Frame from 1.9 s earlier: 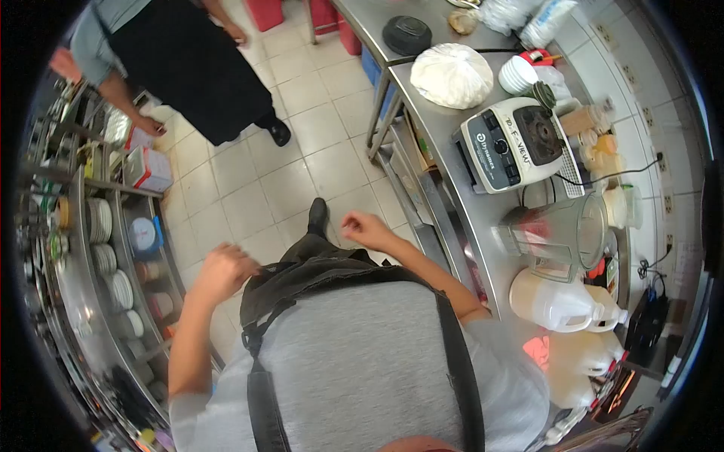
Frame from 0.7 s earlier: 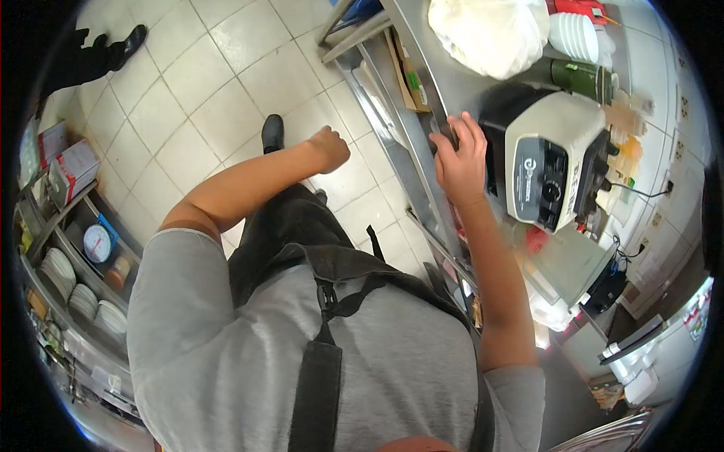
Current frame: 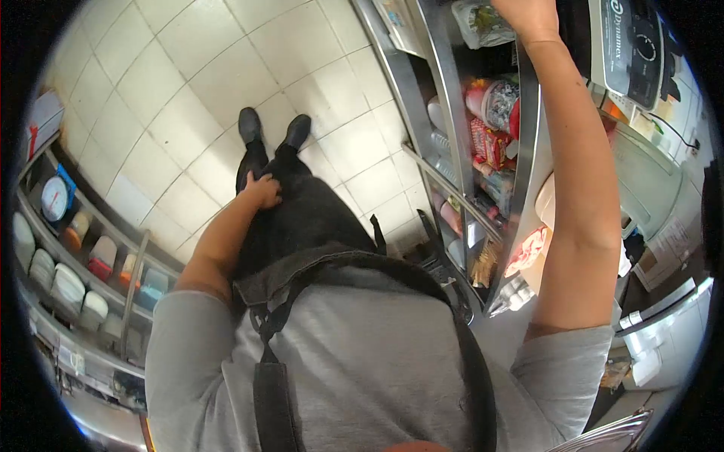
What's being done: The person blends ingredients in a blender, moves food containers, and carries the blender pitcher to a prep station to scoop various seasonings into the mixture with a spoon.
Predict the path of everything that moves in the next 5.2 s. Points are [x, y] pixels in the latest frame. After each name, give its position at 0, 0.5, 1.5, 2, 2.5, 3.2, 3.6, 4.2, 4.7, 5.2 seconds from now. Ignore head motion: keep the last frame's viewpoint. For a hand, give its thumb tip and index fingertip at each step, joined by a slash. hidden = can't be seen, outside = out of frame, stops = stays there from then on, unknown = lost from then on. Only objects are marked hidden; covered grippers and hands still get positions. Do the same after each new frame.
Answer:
blue plastic funnel: hidden hidden hidden hidden hidden hidden outside [645, 318] [640, 291] [640, 291]
left hand: [280, 199]/[280, 187] [269, 186]/[268, 179] outside outside outside outside outside unknown
right hand: outside outside outside outside outside outside outside [632, 324]/[642, 329] [633, 315]/[643, 323] [631, 226]/[624, 221]

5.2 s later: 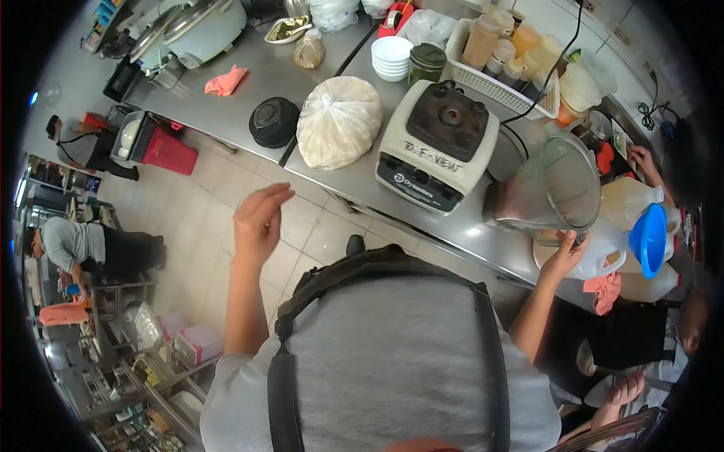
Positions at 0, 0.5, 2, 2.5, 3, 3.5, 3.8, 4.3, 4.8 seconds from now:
clear blender pitcher: [547, 190] [575, 164] hidden [489, 66] [461, 77] stops
black blender lid: [274, 122] [274, 122] hidden outside [549, 26] [529, 10] outside outside outside
left hand: [277, 204]/[290, 191] [258, 131]/[259, 104] unknown
right hand: [574, 227]/[580, 221] [630, 259]/[601, 272] unknown

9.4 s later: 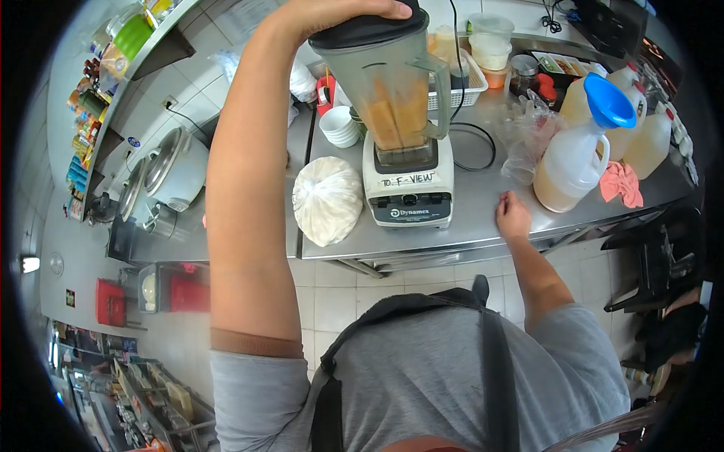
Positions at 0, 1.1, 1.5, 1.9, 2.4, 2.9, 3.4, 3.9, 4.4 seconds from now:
black blender lid: [369, 29] outside outside outside [369, 20] [367, 9] [376, 12] [372, 28] [372, 28]
left hand: [408, 12]/outside outside/[493, 440] outside [529, 205]/[481, 194] [409, 9]/outside outside [412, 3]/outside [271, 19]/[260, 10] [285, 237]/[293, 247]

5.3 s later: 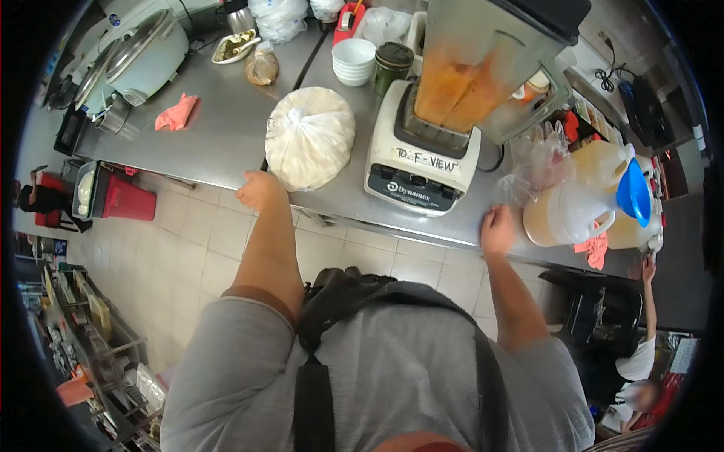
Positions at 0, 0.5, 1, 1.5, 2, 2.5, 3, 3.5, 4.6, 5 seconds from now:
right hand: [493, 211]/[496, 208] [494, 211]/[496, 208] [494, 212]/[496, 208] [495, 212]/[497, 208] [541, 152]/[543, 143] [543, 88]/[544, 76] [538, 85]/[528, 84] [577, 85]/[540, 104] [576, 84]/[538, 101] [580, 84]/[544, 99]

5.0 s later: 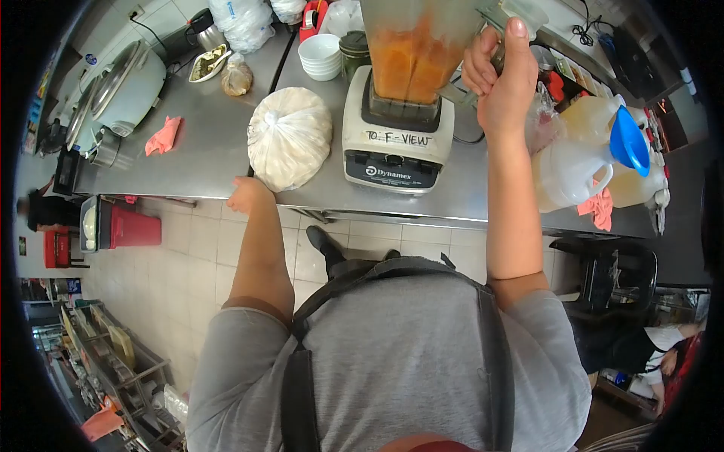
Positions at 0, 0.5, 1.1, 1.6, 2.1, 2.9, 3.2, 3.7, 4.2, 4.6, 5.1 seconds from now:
clear blender pitcher: [415, 47] [408, 93] [414, 62] [415, 56] stops
right hand: [525, 20]/[492, 47] [520, 24]/[490, 60] [521, 25]/[490, 58] [445, 117]/[465, 101] [408, 168]/[397, 161] [400, 167]/[402, 163] stops

